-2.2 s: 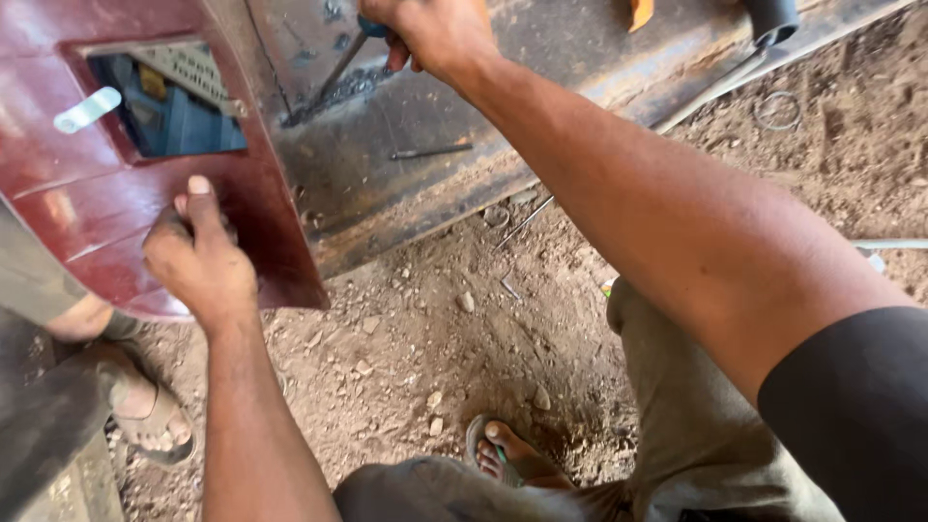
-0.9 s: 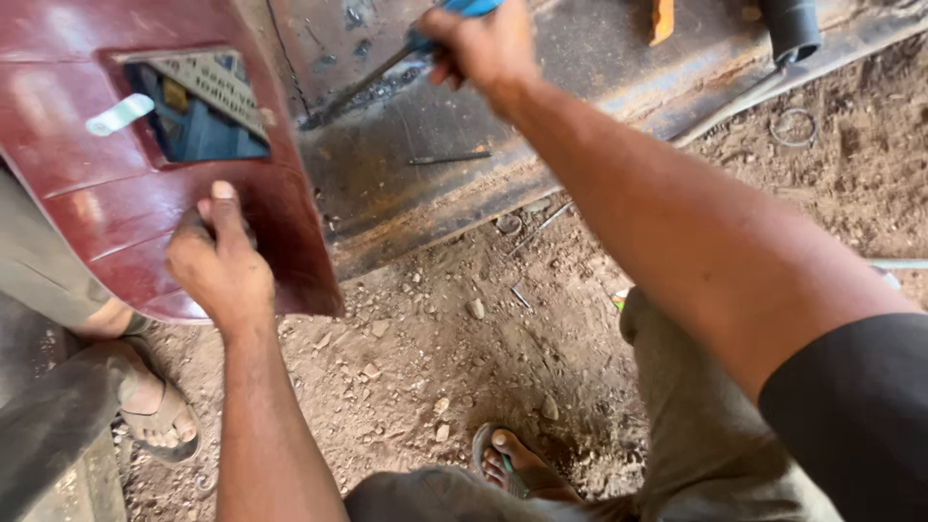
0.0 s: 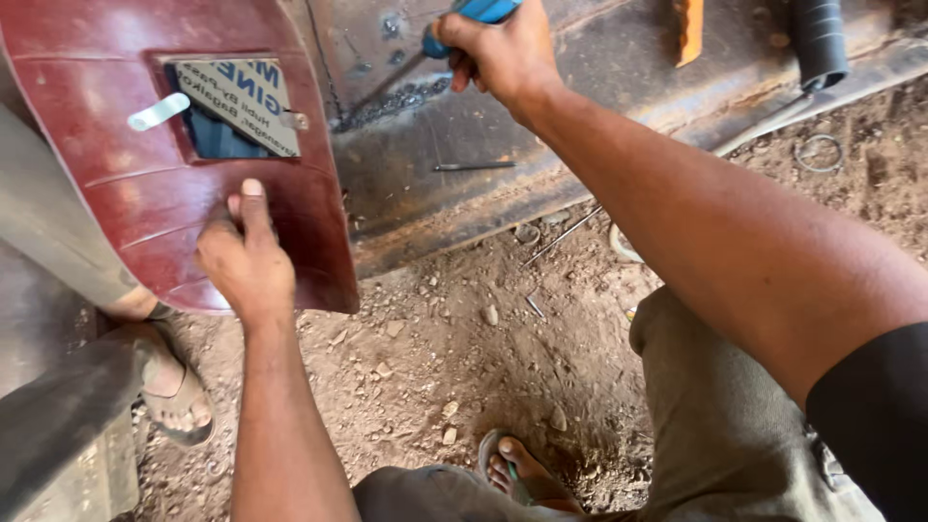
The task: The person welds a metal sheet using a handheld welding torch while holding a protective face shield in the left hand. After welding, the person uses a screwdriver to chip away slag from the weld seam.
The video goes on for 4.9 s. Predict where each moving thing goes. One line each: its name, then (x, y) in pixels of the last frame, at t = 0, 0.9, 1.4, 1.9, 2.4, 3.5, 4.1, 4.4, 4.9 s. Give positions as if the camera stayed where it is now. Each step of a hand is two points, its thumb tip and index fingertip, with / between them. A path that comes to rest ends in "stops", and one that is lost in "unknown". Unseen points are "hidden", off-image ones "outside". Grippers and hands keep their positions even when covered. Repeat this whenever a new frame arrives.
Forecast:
dark red welding face shield: (196, 152) (185, 149) (189, 163) (180, 165) (172, 172) (194, 156) (189, 156) (183, 159) (172, 152)
blue-handled screwdriver: (434, 46) (385, 59) (384, 54) (379, 71) (394, 45) (479, 49) (431, 166) (409, 192) (405, 215)
left hand: (248, 180)/(258, 220) (231, 177)/(247, 222) (235, 190)/(243, 226) (231, 187)/(236, 220) (227, 186)/(225, 215) (242, 178)/(244, 212) (241, 183)/(239, 210) (234, 179)/(241, 214) (230, 176)/(234, 205)
right hand: (442, 28)/(448, 38) (362, 87)/(387, 38) (381, 43)/(391, 38) (363, 87)/(372, 49) (383, 52)/(396, 31) (470, 67)/(476, 45) (443, 185)/(425, 164) (436, 211)/(403, 162) (414, 218)/(407, 192)

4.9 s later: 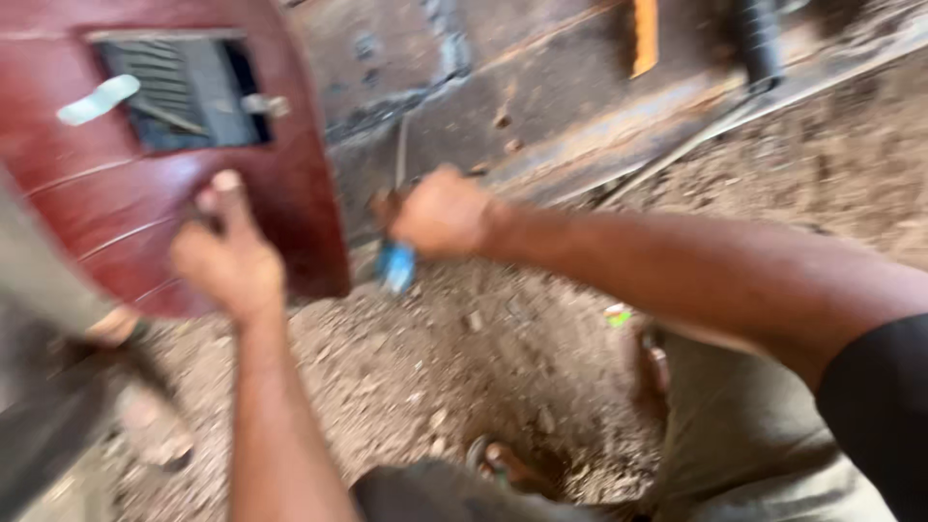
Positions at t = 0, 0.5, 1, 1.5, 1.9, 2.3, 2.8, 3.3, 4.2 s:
dark red welding face shield: (171, 151) (180, 150) (192, 149) (187, 142) (190, 146) (200, 140) stops
blue-handled screwdriver: (399, 210) (392, 192) (385, 204) (414, 169) (527, 17) (510, 4) (503, 16) (529, 23) (472, 22)
left hand: (230, 173)/(231, 203) (235, 172)/(237, 201) (245, 170)/(242, 197) (241, 168)/(246, 204) (232, 171)/(236, 200) (248, 172)/(251, 207) (255, 173)/(257, 209) (241, 166)/(253, 208) (255, 172)/(258, 204)
right hand: (408, 212)/(400, 188) (403, 197)/(394, 169) (402, 201)/(391, 177) (420, 189)/(406, 152) outside/(550, 40) outside/(545, 13) outside/(539, 29) outside/(551, 13) outside/(516, 20)

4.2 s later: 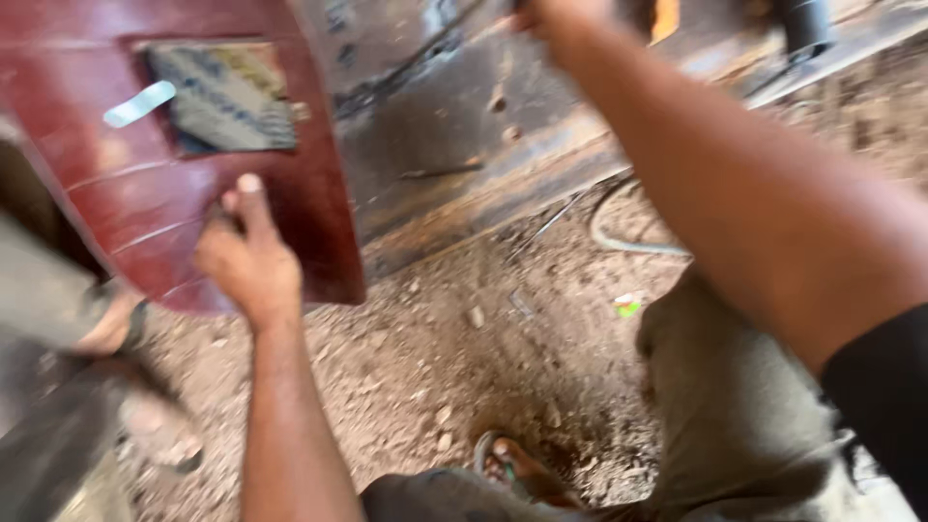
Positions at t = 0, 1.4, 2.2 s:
dark red welding face shield: (191, 151) (155, 176) (122, 169)
blue-handled screwdriver: (471, 9) (450, 55) (457, 20)
left hand: (249, 177)/(254, 208) (174, 188)/(213, 206) (190, 184)/(221, 231)
right hand: outside/(518, 5) (452, 77)/(448, 32) (456, 1)/(464, 13)

